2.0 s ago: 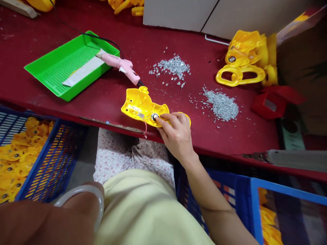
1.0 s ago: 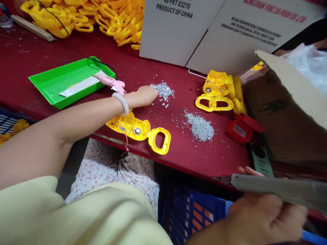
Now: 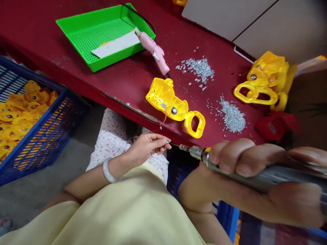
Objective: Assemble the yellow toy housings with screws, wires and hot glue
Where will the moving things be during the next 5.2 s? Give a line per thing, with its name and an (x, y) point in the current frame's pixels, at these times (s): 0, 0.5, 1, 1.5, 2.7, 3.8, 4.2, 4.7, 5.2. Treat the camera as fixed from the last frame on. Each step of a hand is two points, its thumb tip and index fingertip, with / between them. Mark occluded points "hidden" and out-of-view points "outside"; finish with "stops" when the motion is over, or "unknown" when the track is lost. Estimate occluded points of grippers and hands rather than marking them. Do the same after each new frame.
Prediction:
yellow toy housing half with ring handle: (173, 109) (173, 109) (173, 109) (176, 113) (177, 112) (182, 113) stops
grey electric screwdriver: hidden (254, 168) (274, 149) (280, 97) (273, 83) outside (323, 172) (302, 168) (280, 163)
small silver screw: hidden hidden hidden hidden hidden hidden (187, 140) (180, 143) (180, 143)
left hand: (171, 140)/(169, 142) (173, 141)/(170, 145) (181, 126)/(179, 114) (174, 122)/(188, 98) (177, 120)/(185, 100) unknown
right hand: (294, 170)/(295, 157) (268, 169)/(283, 149) (314, 152)/outside (258, 89)/(264, 83) (239, 80)/(241, 81) (296, 165)/(306, 146) outside unknown

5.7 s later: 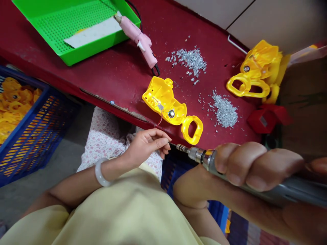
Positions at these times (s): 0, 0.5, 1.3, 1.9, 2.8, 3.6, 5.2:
grey electric screwdriver: (266, 180) (267, 155) (266, 130) (285, 127) (263, 179) (276, 181) (288, 174)
left hand: (172, 139)/(168, 141) (179, 125)/(185, 108) (169, 119)/(185, 99) (169, 119)/(179, 99) (179, 73)/(180, 77) (167, 124)/(169, 127) (153, 114)/(149, 106)

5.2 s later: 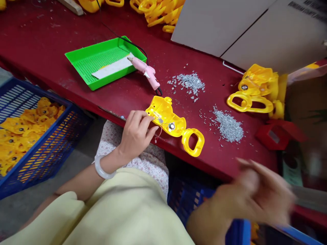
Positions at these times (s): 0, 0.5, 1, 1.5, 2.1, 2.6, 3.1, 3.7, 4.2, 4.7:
yellow toy housing half with ring handle: (172, 125) (171, 126) (169, 133) (170, 135) (169, 134) (169, 133) (168, 132) (173, 130) (174, 131) (172, 133)
grey electric screwdriver: (304, 197) (304, 197) (304, 197) (304, 197) (304, 197) (304, 197) outside outside outside (308, 165)
left hand: (157, 127)/(154, 120) (161, 124)/(158, 127) (162, 121)/(162, 120) (172, 117)/(180, 105) (175, 115)/(177, 115) (176, 114)/(177, 114) (173, 113)/(174, 115) (173, 115)/(170, 107) (175, 125)/(180, 119) (189, 141)/(187, 142)
right hand: (241, 170)/(246, 154) (180, 140)/(181, 136) (167, 112)/(164, 111) (177, 115)/(176, 114) (186, 115)/(183, 115) (190, 116)/(186, 115) (319, 187)/(323, 165) (271, 86)/(275, 87) (305, 95)/(312, 91) unknown

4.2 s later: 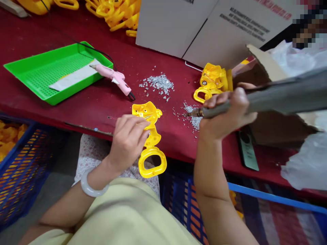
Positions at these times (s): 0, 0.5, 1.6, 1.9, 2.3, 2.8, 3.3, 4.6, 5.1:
grey electric screwdriver: (263, 99) (246, 150) (227, 150) (223, 148) (220, 120) (211, 99) (216, 89) (257, 118) (246, 159)
left hand: (149, 131)/(152, 125) (163, 144)/(163, 145) (159, 143)/(158, 147) (157, 142)/(155, 147) (153, 124)/(147, 115) (148, 117)/(146, 119) (148, 117)/(146, 121) (151, 117)/(147, 126) (133, 115)/(134, 117)
right hand: (237, 92)/(241, 88) (295, 151)/(278, 128) (256, 147)/(254, 130) (240, 141)/(245, 128) (238, 106)/(237, 99) (214, 82)/(219, 77) (185, 84)/(190, 71) (227, 107)/(235, 100) (246, 149)/(261, 141)

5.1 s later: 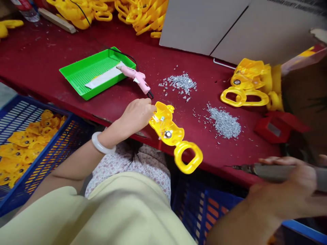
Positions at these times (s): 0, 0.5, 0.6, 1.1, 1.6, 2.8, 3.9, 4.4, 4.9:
yellow toy housing half with ring handle: (171, 135) (174, 124) (175, 125) (176, 123) (175, 124) stops
grey electric screwdriver: (289, 174) (296, 185) stops
left hand: (149, 112)/(151, 114) (155, 121)/(153, 126) (160, 123)/(157, 127) (175, 128)/(170, 130) (172, 125)/(170, 128) (166, 132)/(164, 134) stops
right hand: (292, 163)/(319, 156) (214, 160)/(215, 155) (198, 152)/(199, 149) (180, 134)/(179, 136) (196, 138)/(199, 131) (189, 125)/(191, 125) (190, 125)/(191, 127) (188, 126)/(188, 120) (192, 132)/(186, 127)

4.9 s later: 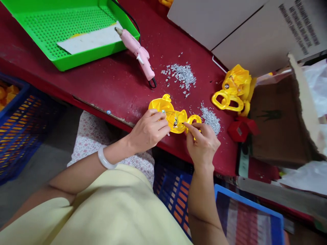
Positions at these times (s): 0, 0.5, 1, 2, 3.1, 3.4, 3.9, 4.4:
left hand: (169, 129)/(167, 130) (170, 129)/(167, 130) (168, 128)/(166, 129) (167, 129)/(164, 129) (169, 129)/(168, 129) (171, 129)/(169, 129) (170, 128)/(166, 129) (172, 110)/(178, 104)
right hand: (190, 130)/(184, 124) (190, 132)/(183, 125) (187, 136)/(183, 124) (181, 131)/(177, 121) (183, 128)/(173, 129) (176, 131)/(174, 130) (181, 128)/(179, 127) (183, 130)/(181, 126)

